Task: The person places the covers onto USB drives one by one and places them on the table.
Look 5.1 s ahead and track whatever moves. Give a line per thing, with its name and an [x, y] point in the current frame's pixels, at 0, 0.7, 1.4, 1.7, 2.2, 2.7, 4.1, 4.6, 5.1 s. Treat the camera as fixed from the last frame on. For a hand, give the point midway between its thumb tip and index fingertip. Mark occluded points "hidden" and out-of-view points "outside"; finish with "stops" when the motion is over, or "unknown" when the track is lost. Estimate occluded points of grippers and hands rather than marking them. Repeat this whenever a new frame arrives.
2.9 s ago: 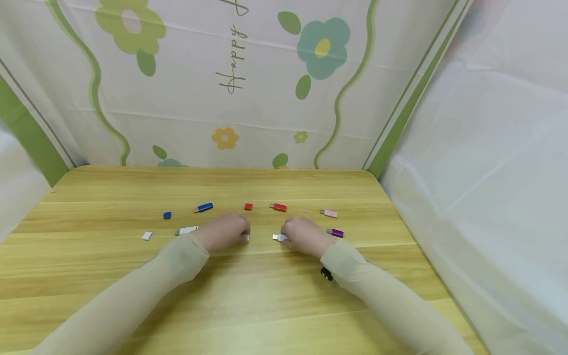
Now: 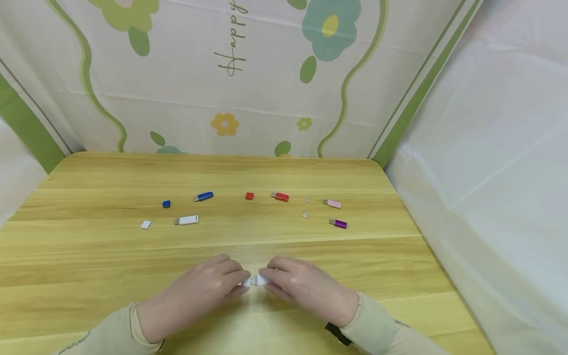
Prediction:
white USB cap: [247, 282] [250, 281] [251, 279] [252, 278] [254, 276] [254, 274] [259, 240] [261, 231] [260, 227]
white USB drive: [261, 280] [261, 279] [261, 278] [261, 276] [262, 274] [262, 273] [264, 240] [265, 231] [265, 227]
left hand: [243, 287] [246, 285] [248, 284] [250, 284] [254, 280] [253, 282] [261, 245] [261, 236] [260, 231]
right hand: [262, 286] [260, 285] [261, 284] [262, 283] [263, 281] [262, 279] [264, 245] [264, 235] [264, 230]

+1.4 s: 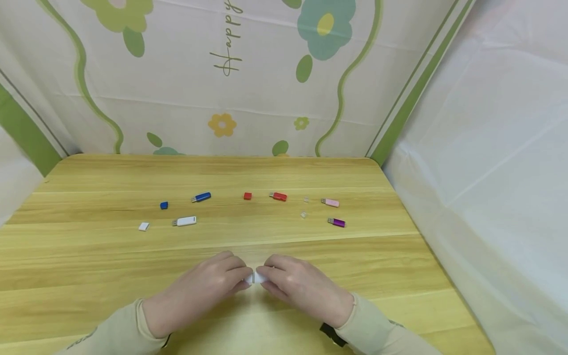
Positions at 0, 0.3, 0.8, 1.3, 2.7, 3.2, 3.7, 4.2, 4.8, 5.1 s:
white USB cap: [249, 279] [250, 278] [252, 275] [252, 274] [257, 240] [259, 231] [258, 227] stops
white USB drive: [259, 278] [259, 276] [260, 274] [260, 273] [263, 240] [263, 231] [263, 227] stops
left hand: [246, 284] [248, 284] [252, 280] [251, 282] [259, 245] [259, 236] [258, 231] stops
right hand: [259, 284] [260, 283] [261, 281] [260, 279] [262, 244] [262, 235] [262, 230] stops

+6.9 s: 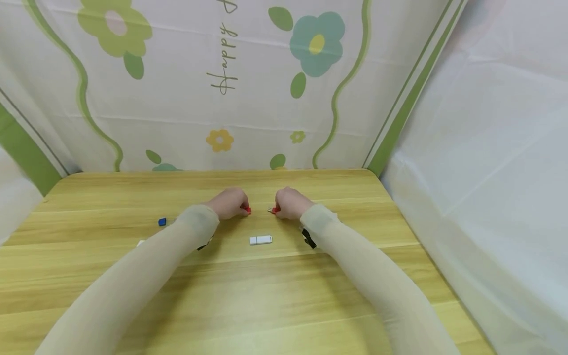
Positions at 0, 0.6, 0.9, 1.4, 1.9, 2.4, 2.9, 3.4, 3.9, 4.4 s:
red USB cap: [248, 211] [245, 215] [233, 231] [225, 267] [231, 294] [235, 304] stops
red USB drive: [275, 210] [280, 213] [282, 226] [273, 265] [265, 291] [257, 302] [253, 305] stops
left hand: [246, 217] [244, 222] [231, 240] [223, 276] [228, 300] [234, 308] stops
right hand: [278, 215] [282, 220] [283, 233] [273, 271] [265, 298] [258, 307] [254, 310] stops

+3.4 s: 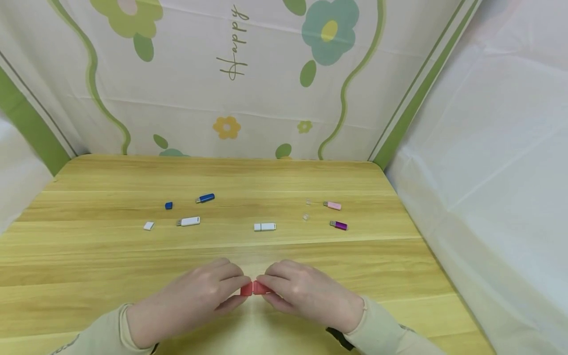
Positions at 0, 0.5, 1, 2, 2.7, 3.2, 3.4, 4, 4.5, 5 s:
red USB cap: [247, 289] [248, 288] [247, 287] [248, 283] [247, 283] [245, 281] [245, 279] [256, 234] [260, 202] [262, 196]
red USB drive: [259, 288] [258, 287] [258, 286] [259, 282] [257, 281] [253, 280] [253, 278] [264, 233] [268, 201] [268, 195]
left hand: [246, 294] [247, 293] [246, 294] [248, 291] [246, 290] [244, 288] [245, 286] [257, 241] [263, 209] [263, 201]
right hand: [259, 294] [258, 293] [258, 293] [255, 290] [251, 289] [249, 287] [250, 285] [260, 238] [264, 206] [265, 200]

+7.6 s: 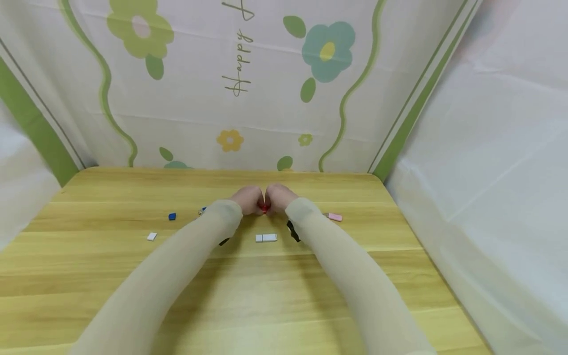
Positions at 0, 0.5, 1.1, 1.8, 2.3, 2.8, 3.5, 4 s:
clear USB cap: [311, 213] [311, 213] [311, 213] [314, 212] [303, 209] [290, 205] [252, 241] [255, 264]
pink USB drive: [334, 217] [334, 217] [334, 217] [334, 214] [334, 213] [326, 208] [293, 239] [278, 263]
left hand: [261, 213] [262, 205] [303, 211] [313, 214] [310, 214] [290, 209] [251, 248] [254, 270]
right hand: [266, 213] [288, 204] [333, 212] [334, 216] [334, 216] [326, 214] [293, 245] [278, 270]

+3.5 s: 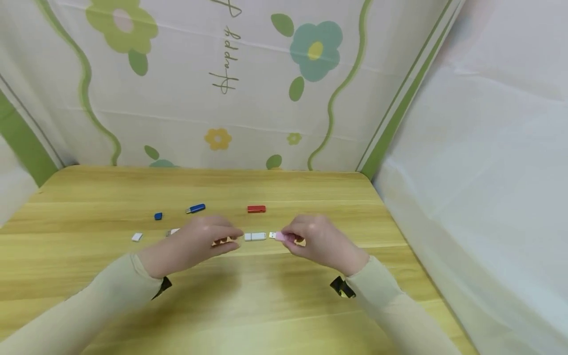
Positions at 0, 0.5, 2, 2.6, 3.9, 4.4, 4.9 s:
clear USB cap: [240, 240] [242, 262] [242, 271] [243, 271] [246, 271] [263, 254] [280, 215]
pink USB drive: [281, 237] [265, 261] [254, 271] [254, 271] [256, 270] [270, 254] [289, 215]
left hand: [239, 247] [241, 268] [244, 280] [242, 279] [247, 281] [264, 263] [280, 222]
right hand: [281, 242] [266, 268] [253, 278] [252, 277] [254, 276] [268, 258] [286, 219]

